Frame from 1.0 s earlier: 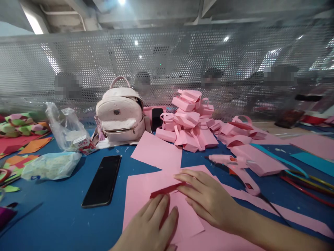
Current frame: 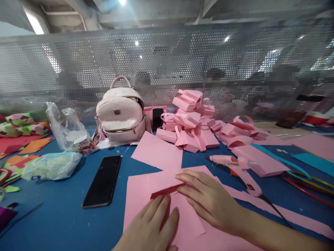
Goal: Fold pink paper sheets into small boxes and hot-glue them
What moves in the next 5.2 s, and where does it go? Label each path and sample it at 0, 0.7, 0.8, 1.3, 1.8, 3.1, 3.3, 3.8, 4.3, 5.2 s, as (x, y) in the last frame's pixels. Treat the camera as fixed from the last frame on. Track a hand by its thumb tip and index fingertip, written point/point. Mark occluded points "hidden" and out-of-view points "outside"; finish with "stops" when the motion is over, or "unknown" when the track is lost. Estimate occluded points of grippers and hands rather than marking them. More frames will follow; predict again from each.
right hand: (189, 193)/(178, 190) (193, 204)/(182, 202) (192, 203)/(182, 202) (191, 202)/(182, 203) (190, 201)/(181, 203) (188, 198)/(176, 192) (189, 198)/(177, 191) (189, 195)/(181, 194) (189, 193)/(183, 195) (182, 203)/(174, 193)

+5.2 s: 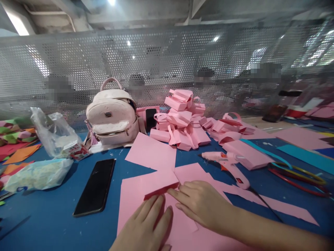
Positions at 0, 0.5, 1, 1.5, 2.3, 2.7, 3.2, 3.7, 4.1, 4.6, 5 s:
right hand: (175, 201)/(168, 192) (175, 199)/(173, 193) (177, 198)/(176, 195) (176, 199)/(178, 196) (174, 197)/(169, 193) (173, 201)/(167, 192) (175, 199)/(166, 192) (177, 198)/(168, 193) (178, 200)/(168, 193) (179, 206)/(167, 197) (178, 203)/(169, 193)

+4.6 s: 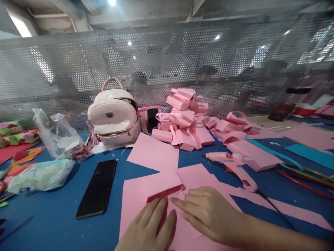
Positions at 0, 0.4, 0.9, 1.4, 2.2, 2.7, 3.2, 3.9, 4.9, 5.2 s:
left hand: (171, 248)/(173, 211) (172, 248)/(173, 210) (173, 250)/(173, 210) (172, 244)/(175, 211) (173, 244)/(176, 209) (172, 238)/(176, 210) (173, 249)/(176, 211) (171, 245)/(177, 212) (172, 247)/(176, 213) (169, 247)/(175, 212)
right hand: (184, 210)/(171, 200) (182, 207)/(172, 195) (185, 202)/(177, 194) (187, 202)/(180, 196) (186, 206)/(175, 195) (185, 204)/(177, 196) (185, 206)/(177, 198) (186, 205)/(184, 204) (188, 205)/(176, 201) (183, 207)/(171, 199)

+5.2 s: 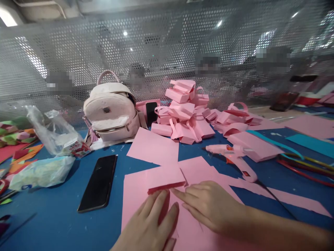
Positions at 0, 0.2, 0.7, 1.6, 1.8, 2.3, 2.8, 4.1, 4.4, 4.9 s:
left hand: (170, 237)/(176, 204) (172, 238)/(178, 206) (171, 239)/(179, 208) (175, 238)/(181, 211) (177, 241)/(182, 213) (177, 245)/(184, 217) (177, 245)/(182, 213) (170, 234)/(181, 213) stops
right hand: (184, 200)/(171, 192) (185, 204)/(175, 195) (190, 198)/(192, 205) (185, 191)/(181, 199) (185, 189)/(181, 198) (183, 193)/(178, 197) (184, 193)/(182, 201) (192, 193)/(188, 196) (197, 196)/(196, 199) (194, 192)/(196, 198)

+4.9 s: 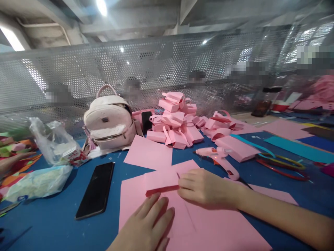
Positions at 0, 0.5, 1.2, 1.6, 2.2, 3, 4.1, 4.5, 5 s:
right hand: (183, 189)/(185, 195) (183, 185)/(185, 192) (182, 186)/(182, 197) (180, 186)/(180, 193) (177, 186)/(176, 196) (178, 186)/(177, 194) (177, 186)/(180, 194) (181, 183)/(178, 190) (179, 185)/(179, 193)

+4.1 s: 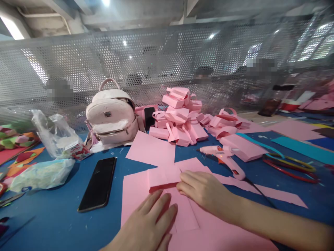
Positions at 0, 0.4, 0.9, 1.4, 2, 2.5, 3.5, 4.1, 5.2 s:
right hand: (181, 184)/(184, 193) (186, 182)/(182, 188) (184, 183)/(183, 192) (184, 184)/(184, 193) (185, 182)/(186, 192) (184, 182)/(182, 191) (188, 182)/(188, 193) (190, 187)/(192, 196) (190, 184)/(191, 193)

